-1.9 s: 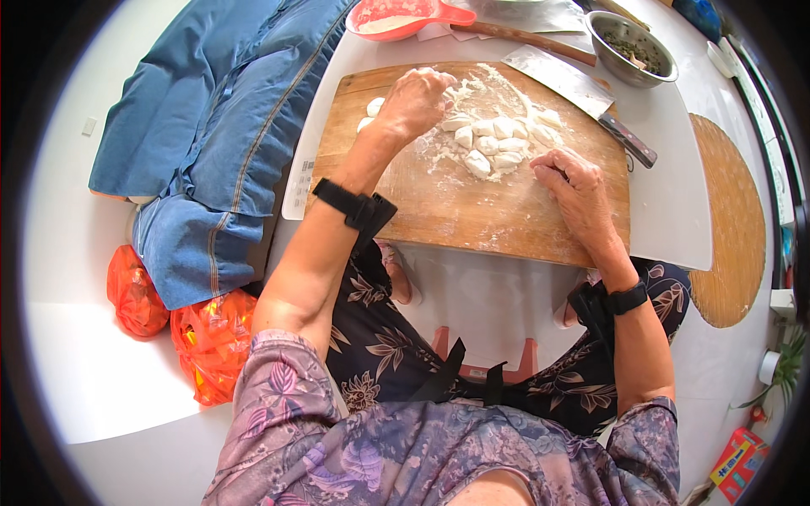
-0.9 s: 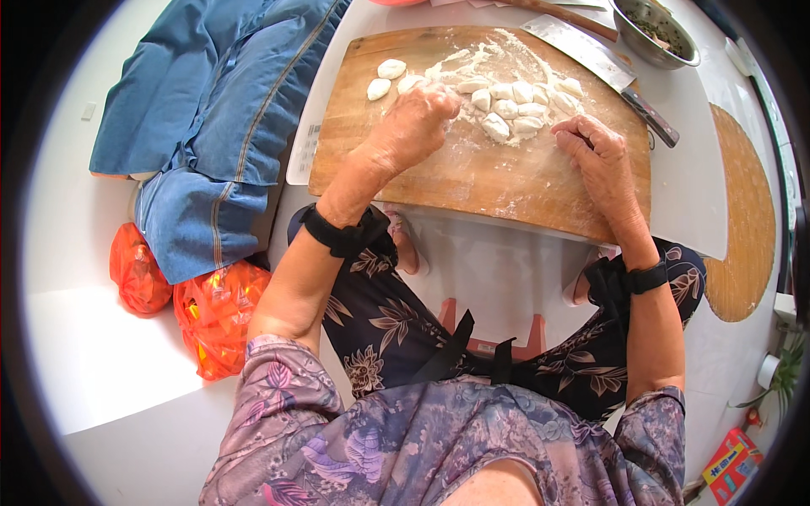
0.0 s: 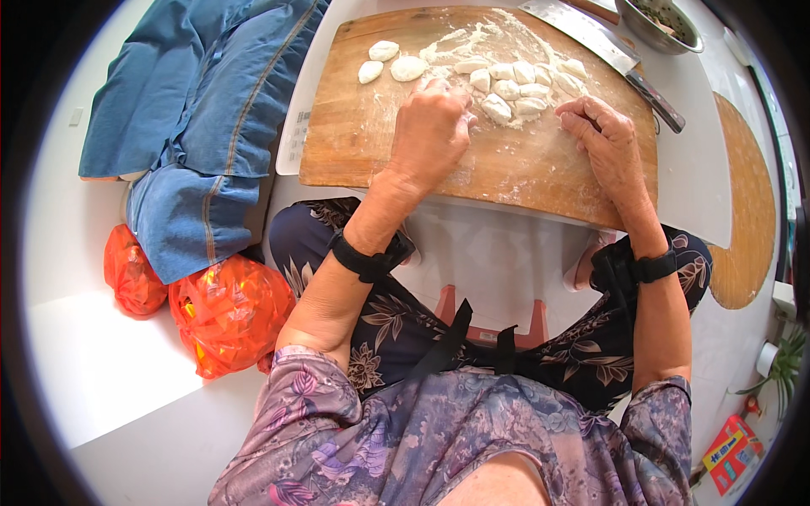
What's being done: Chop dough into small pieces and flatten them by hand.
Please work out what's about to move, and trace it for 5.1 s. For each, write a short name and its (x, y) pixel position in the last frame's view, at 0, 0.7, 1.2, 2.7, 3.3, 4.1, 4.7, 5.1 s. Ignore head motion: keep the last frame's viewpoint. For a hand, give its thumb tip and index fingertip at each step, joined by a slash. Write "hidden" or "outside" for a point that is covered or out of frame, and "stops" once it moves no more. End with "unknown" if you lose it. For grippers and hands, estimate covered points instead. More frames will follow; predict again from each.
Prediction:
small white dough piece: (461, 111) (446, 111) (441, 114) (439, 119) (437, 123) hidden hidden hidden
left hand: (468, 112)/(466, 102) (446, 117)/(440, 96) (442, 124)/(443, 96) (446, 125)/(445, 104) (439, 128)/(444, 116) (497, 124)/(457, 64) unknown

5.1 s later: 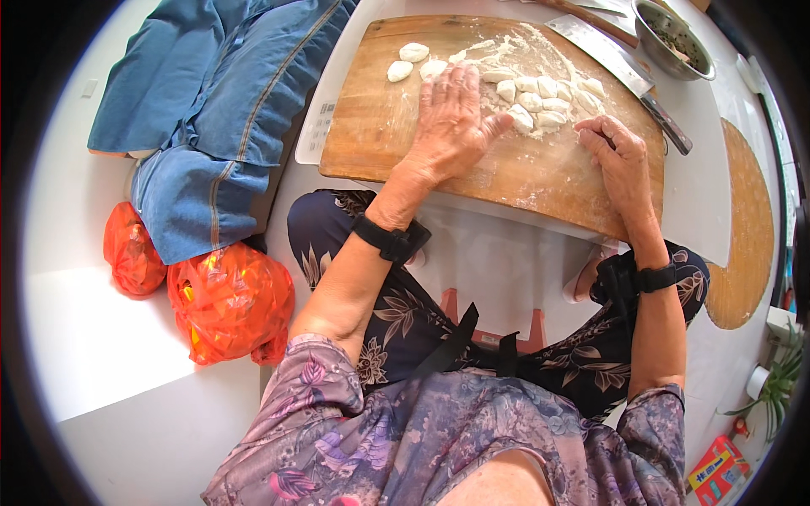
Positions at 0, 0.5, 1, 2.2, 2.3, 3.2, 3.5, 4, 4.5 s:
small white dough piece: hidden (457, 132) (457, 91) (460, 95) (457, 91) hidden hidden hidden (407, 75)
left hand: (514, 123)/(466, 66) (469, 133)/(462, 131) (442, 112)/(439, 97) (457, 102)/(457, 90) (452, 100)/(453, 87) (487, 129)/(460, 82) unknown

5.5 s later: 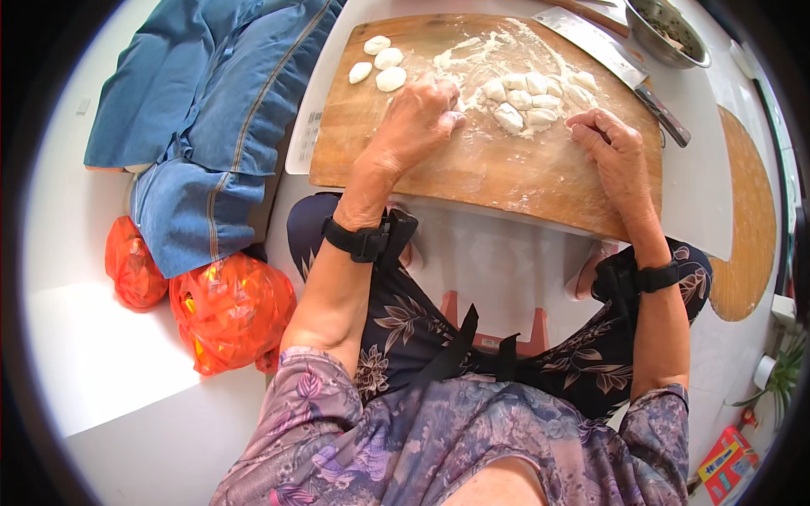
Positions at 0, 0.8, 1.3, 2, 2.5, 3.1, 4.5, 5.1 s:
small white dough piece: (453, 113) (452, 118) (456, 120) (467, 118) (458, 123) (458, 123) (497, 120) (517, 134)
left hand: (456, 117)/(455, 97) (460, 122)/(458, 106) (458, 128)/(460, 107) (473, 123)/(473, 111) (452, 111)/(451, 104) (463, 132)/(464, 108) (500, 123)/(502, 110) (510, 144)/(528, 120)
right hand: (576, 127)/(572, 126) (577, 134)/(575, 128) (576, 138)/(574, 131) (519, 159)/(515, 148) (529, 152)/(526, 143) (531, 153)/(529, 146) (526, 115)/(492, 106) (557, 120)/(515, 118)

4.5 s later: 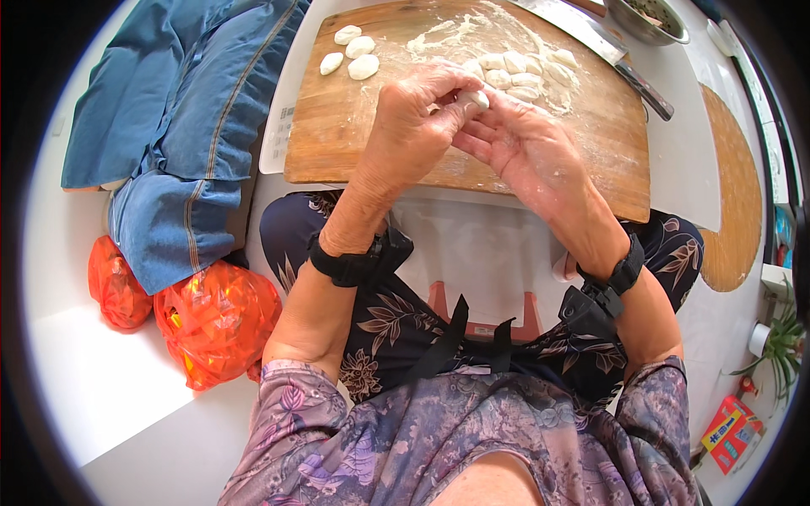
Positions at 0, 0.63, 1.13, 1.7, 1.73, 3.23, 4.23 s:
small white dough piece: (475, 99) (496, 113) (506, 116) (516, 131) (515, 132) (432, 119) (424, 124)
left hand: (478, 102)/(479, 89) (489, 124)/(507, 98) (493, 120)/(518, 96) (507, 136)/(522, 110) (509, 136)/(523, 112) (432, 133)/(431, 115) (431, 130)/(432, 108)
right hand: (505, 93)/(469, 86) (538, 96)/(493, 96) (552, 87)/(493, 87) (572, 91)/(499, 91) (571, 92)/(500, 90) (572, 89)/(524, 89) (577, 90)/(527, 98)

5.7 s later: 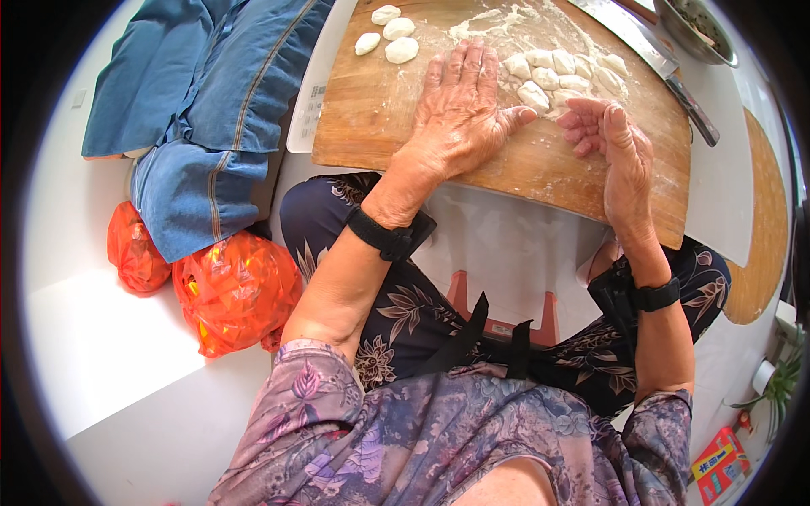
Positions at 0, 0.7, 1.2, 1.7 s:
left hand: (531, 115)/(490, 51) (515, 85)/(460, 35) (461, 116)/(450, 98) (462, 131)/(448, 115)

